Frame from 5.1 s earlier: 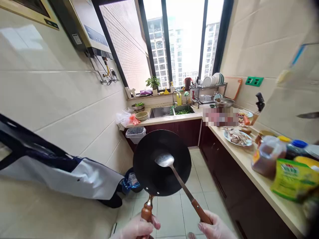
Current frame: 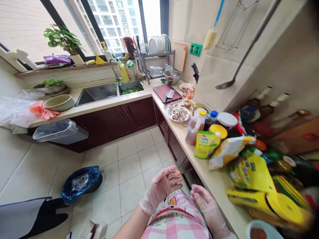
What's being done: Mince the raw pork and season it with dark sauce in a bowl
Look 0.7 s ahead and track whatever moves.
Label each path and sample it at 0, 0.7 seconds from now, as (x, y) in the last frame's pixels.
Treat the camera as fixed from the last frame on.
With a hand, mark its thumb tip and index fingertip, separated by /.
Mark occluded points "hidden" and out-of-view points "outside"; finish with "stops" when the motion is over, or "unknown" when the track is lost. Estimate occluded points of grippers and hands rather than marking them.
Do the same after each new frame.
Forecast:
left hand: (166, 170)/(175, 169) (187, 150)/(192, 160)
right hand: (196, 192)/(193, 187) (195, 172)/(193, 172)

